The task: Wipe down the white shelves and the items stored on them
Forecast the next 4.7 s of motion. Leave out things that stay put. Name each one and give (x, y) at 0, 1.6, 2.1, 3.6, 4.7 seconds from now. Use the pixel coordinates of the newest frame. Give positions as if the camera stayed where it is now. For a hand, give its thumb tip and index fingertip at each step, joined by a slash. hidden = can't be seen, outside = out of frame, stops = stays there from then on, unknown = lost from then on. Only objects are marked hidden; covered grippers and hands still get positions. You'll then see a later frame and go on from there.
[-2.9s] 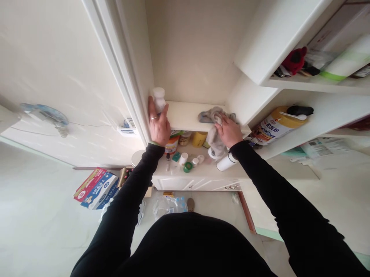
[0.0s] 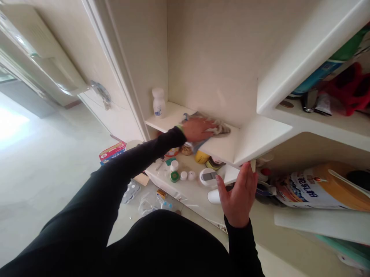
gray cleaning cloth: (210, 129) (233, 138) (229, 161) (273, 142) (228, 136)
left hand: (210, 133)/(217, 127) (237, 134)/(239, 134) (222, 166)/(229, 163) (283, 129)/(272, 117) (225, 137)/(225, 132)
right hand: (215, 175)/(248, 160) (215, 181)/(247, 162) (219, 181)/(247, 163) (225, 179)/(236, 164) (257, 206)/(259, 193)

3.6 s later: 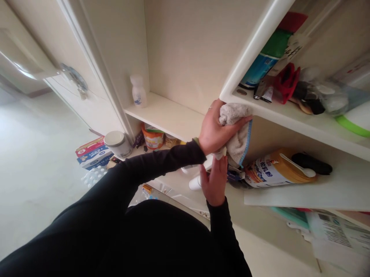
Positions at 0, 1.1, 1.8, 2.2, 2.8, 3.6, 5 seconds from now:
gray cleaning cloth: (237, 129) (205, 127) (216, 171) (223, 158) (223, 160) (236, 163) (204, 131)
left hand: (243, 117)/(237, 108) (203, 128)/(203, 124) (194, 192)/(213, 181) (208, 149)/(209, 139) (206, 145)/(208, 139) (203, 143)/(207, 139) (195, 142)/(206, 133)
right hand: (200, 164)/(210, 151) (224, 185)/(227, 174) (210, 175)/(225, 164) (224, 160)/(218, 145) (225, 160)/(218, 149) (230, 159)/(231, 152) unknown

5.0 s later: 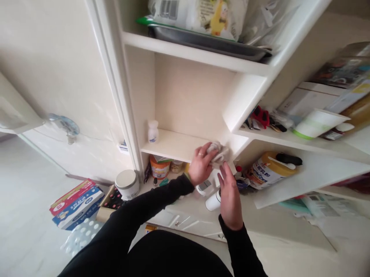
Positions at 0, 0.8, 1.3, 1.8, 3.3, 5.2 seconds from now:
gray cleaning cloth: (216, 153) (213, 152) (213, 143) (176, 134) (202, 152) (161, 147)
left hand: (211, 164)/(218, 155) (211, 156)/(213, 155) (213, 148)/(212, 147) (177, 140)/(178, 139) (158, 138)/(152, 120) unknown

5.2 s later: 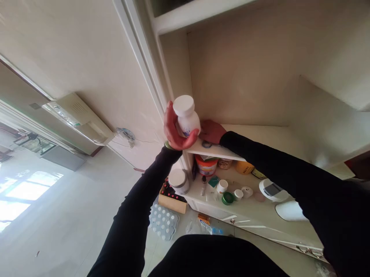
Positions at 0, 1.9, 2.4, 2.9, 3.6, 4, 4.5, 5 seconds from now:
gray cleaning cloth: (206, 142) (260, 154) (193, 149) (275, 154) (265, 144) (276, 163) (280, 162) (198, 149)
small white bottle with blue label: hidden (185, 112) hidden hidden (258, 120) (289, 112) (296, 120) (296, 120)
right hand: (200, 134)/(197, 129) (264, 168)/(255, 163) (197, 153)/(193, 146) (271, 167)/(265, 159) (263, 137)/(268, 131) (270, 168)/(273, 156) (273, 169)/(274, 159) (201, 155)/(198, 146)

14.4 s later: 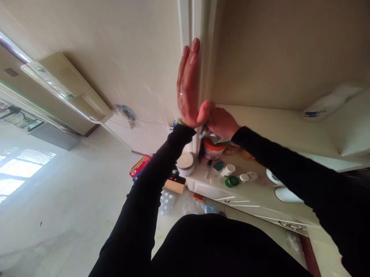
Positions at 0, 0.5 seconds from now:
left hand: (207, 109)/(205, 53) (209, 100)/(197, 53)
right hand: (204, 123)/(203, 117) (207, 135)/(200, 127)

